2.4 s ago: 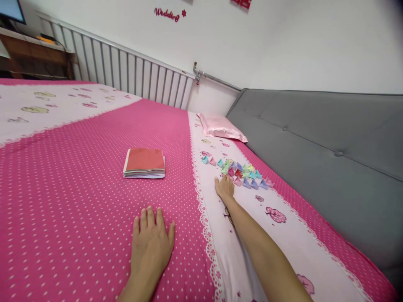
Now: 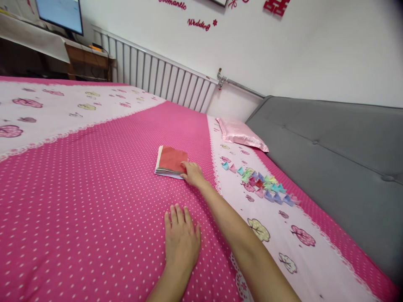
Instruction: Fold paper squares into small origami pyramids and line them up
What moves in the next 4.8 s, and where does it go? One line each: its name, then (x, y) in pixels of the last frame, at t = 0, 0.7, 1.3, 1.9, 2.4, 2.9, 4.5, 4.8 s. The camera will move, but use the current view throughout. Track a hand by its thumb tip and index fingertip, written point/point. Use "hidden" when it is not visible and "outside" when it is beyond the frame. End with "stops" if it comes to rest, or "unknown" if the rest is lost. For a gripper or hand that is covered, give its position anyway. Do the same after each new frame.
red paper square: (173, 159) (173, 160) (174, 159) (191, 171) (206, 210) (199, 202) (203, 211) (197, 214)
left hand: (195, 224)/(185, 207) (195, 224)/(185, 207) (195, 224)/(185, 207) (196, 223)/(186, 207) (187, 209)/(189, 200) (204, 220)/(201, 202) (200, 210)/(194, 195) (213, 226)/(209, 209)
right hand: (181, 175)/(181, 166) (183, 174)/(183, 171) (185, 170)/(182, 170) (206, 182)/(204, 184) (221, 200)/(215, 190) (202, 209)/(202, 192) (217, 210)/(218, 196) (213, 215)/(215, 196)

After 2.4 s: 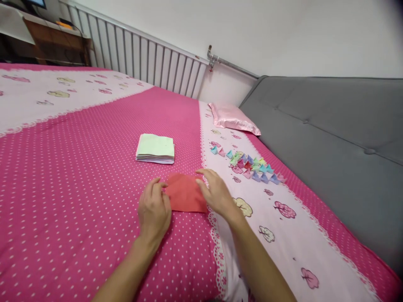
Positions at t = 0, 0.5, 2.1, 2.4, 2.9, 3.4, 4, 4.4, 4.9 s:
red paper square: (185, 193) (184, 187) (185, 194) (179, 198) stops
left hand: (163, 193)/(167, 185) (186, 203)/(184, 187) (179, 193)/(174, 180) (193, 208)/(191, 193) (190, 202)/(184, 188) (178, 203)/(168, 186) stops
right hand: (198, 182)/(194, 173) (181, 193)/(184, 177) (198, 193)/(201, 180) (193, 198)/(198, 180) (192, 199)/(198, 180) (195, 193)/(203, 177) (176, 211)/(177, 190) unknown

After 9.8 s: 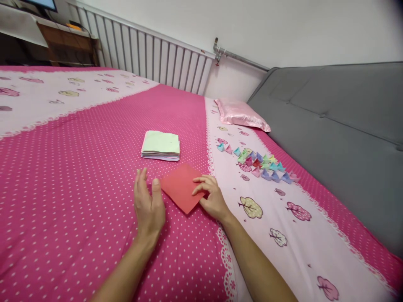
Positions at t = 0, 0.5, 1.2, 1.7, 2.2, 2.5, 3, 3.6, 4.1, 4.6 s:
red paper square: (184, 188) (188, 203) (185, 195) (183, 199) (184, 200) (183, 200) hidden hidden hidden hidden
left hand: (155, 182)/(147, 167) (183, 194)/(179, 175) (185, 209)/(188, 190) (188, 207)/(184, 189) unknown
right hand: (203, 197)/(194, 195) (203, 202)/(200, 207) (175, 216)/(173, 188) (179, 212)/(181, 186) (182, 220)/(185, 187) unknown

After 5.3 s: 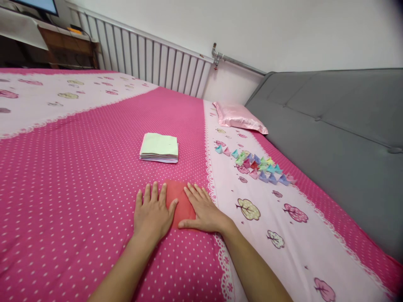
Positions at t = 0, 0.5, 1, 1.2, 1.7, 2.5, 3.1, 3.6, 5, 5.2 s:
red paper square: hidden (181, 204) (181, 204) (181, 204) (181, 205) (190, 194) (189, 191) (185, 201) (186, 208) (187, 208)

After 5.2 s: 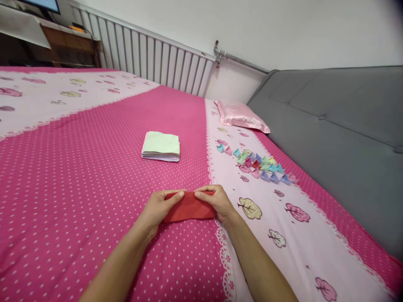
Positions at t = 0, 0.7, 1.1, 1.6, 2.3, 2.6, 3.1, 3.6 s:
red paper square: (188, 206) (186, 199) (185, 198) (191, 171) (174, 183) (177, 183) (179, 183) (180, 183)
left hand: (186, 193)/(188, 192) (175, 182)/(179, 182) (169, 180)/(176, 182) (171, 180)/(178, 185) (175, 183)/(182, 176) (178, 187)/(186, 182) (184, 191)/(192, 189) (191, 199)/(195, 194)
right hand: (196, 195)/(195, 193) (202, 186)/(200, 188) (204, 184)/(200, 186) (211, 180)/(209, 175) (196, 195)/(187, 192) (195, 194)/(189, 191) (193, 192)/(196, 191) (193, 191)/(199, 182)

